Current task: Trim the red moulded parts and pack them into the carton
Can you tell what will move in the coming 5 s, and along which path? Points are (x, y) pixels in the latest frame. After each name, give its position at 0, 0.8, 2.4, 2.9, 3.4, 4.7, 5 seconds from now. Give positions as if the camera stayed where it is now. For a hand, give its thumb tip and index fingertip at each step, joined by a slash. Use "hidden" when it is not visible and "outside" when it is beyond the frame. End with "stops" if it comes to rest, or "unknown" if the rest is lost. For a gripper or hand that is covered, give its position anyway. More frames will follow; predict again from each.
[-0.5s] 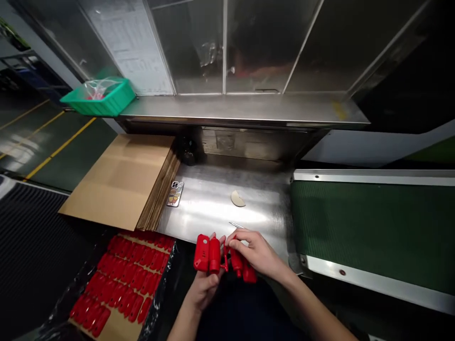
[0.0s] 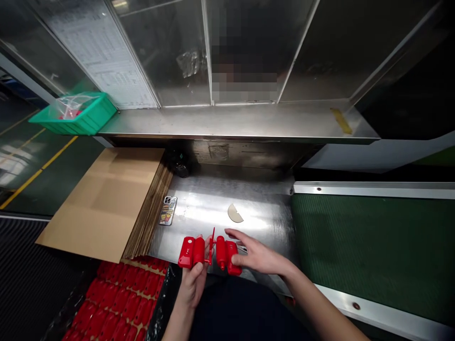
red moulded plastic part: (192, 252) (169, 245) hidden hidden (205, 308) (165, 311) outside
red moulded plastic part: (228, 256) (221, 263) hidden hidden (214, 221) stops
thin red plastic sprue: (211, 247) (190, 245) (307, 295) hidden hidden hidden hidden
slim metal utility knife: (244, 249) (244, 249) (244, 249) (244, 249) (244, 249) (234, 253) (186, 285)
left hand: (200, 260)/(199, 237) (154, 261)/(181, 233) unknown
right hand: (230, 258)/(226, 229) (234, 237)/(209, 277) (301, 293)/(296, 304) unknown

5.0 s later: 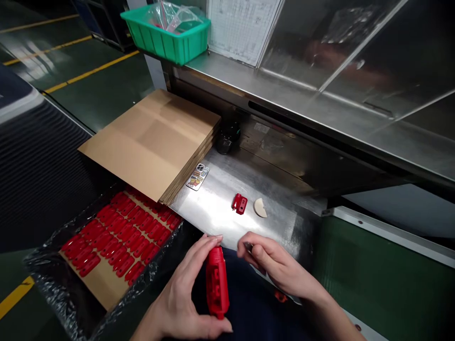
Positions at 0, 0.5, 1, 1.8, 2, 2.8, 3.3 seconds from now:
red moulded plastic part: (217, 281) (205, 282) (201, 277) (198, 276) (196, 277) (201, 274) (206, 280)
slim metal utility knife: (250, 248) (218, 255) (213, 259) (209, 258) (207, 258) (213, 255) (216, 257)
left hand: (230, 332)/(215, 241) (226, 340)/(201, 242) (220, 326)/(200, 239) (214, 322)/(198, 237) (212, 324)/(197, 238) (219, 321)/(201, 236) (223, 320)/(207, 239)
right hand: (249, 243)/(239, 256) (213, 255)/(216, 264) (209, 254)/(212, 262) (206, 256)/(215, 263) (205, 257)/(215, 264) (211, 253)/(221, 260) (215, 257)/(225, 266)

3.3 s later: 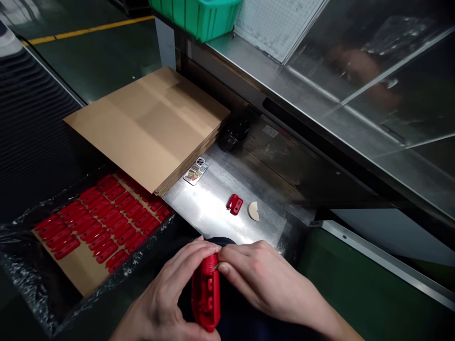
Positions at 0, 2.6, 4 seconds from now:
red moulded plastic part: (206, 292) (191, 247) (169, 223)
slim metal utility knife: (218, 266) (237, 231) (242, 236)
cream half-round sponge: (253, 210) (253, 210) (199, 228)
left hand: (218, 334)/(212, 249) (167, 274)/(190, 213) (185, 236)/(161, 206)
right hand: (219, 269)/(227, 279) (234, 230)/(235, 230) (199, 238)/(201, 237)

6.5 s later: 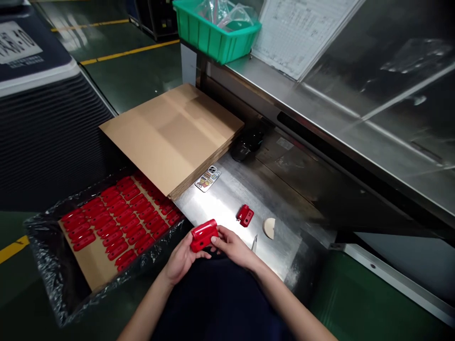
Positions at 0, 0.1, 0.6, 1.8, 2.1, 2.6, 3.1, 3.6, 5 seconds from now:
red moulded plastic part: (205, 235) (204, 236) (203, 222) (212, 211) stops
red moulded plastic part: (245, 215) (245, 215) (245, 215) (242, 222) (235, 241) (232, 242) (223, 244) (216, 277) (227, 298)
slim metal utility knife: (254, 244) (254, 244) (254, 244) (254, 244) (254, 244) (254, 244) (252, 255) (249, 282) hidden
left hand: (191, 230)/(207, 229) (191, 230)/(204, 228) (206, 227)/(204, 222) (227, 245)/(219, 230) (244, 252)/(227, 223) (241, 252)/(227, 227) (228, 268)/(221, 222) (214, 325)/(221, 240) outside/(237, 263)
right hand: (210, 237)/(207, 236) (209, 238)/(206, 236) (229, 245)/(229, 247) (237, 236)/(243, 213) (230, 270)/(230, 229) (230, 259)/(233, 231) (253, 245)/(250, 245) (248, 273)/(244, 289) (245, 286)/(253, 302)

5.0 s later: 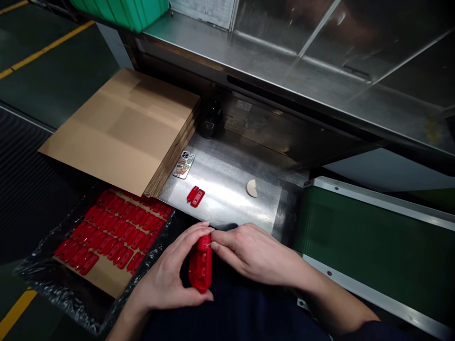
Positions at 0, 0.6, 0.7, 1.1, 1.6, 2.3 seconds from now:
red moulded plastic part: (200, 262) (206, 256) (207, 256) (196, 233) (186, 204) (184, 198)
slim metal utility knife: hidden hidden (223, 233) (229, 203) (231, 205) (249, 204)
cream half-round sponge: (251, 188) (251, 188) (251, 188) (251, 188) (251, 188) (214, 203)
left hand: (209, 298)/(206, 232) (214, 289)/(214, 227) (214, 287)/(214, 225) (201, 265)/(186, 205) (181, 212)/(176, 188) (193, 205)/(168, 183)
right hand: (213, 247)/(224, 256) (220, 240)/(230, 252) (223, 232)/(231, 246) (220, 205)/(216, 211) (233, 206)/(232, 204) (214, 201)/(213, 204)

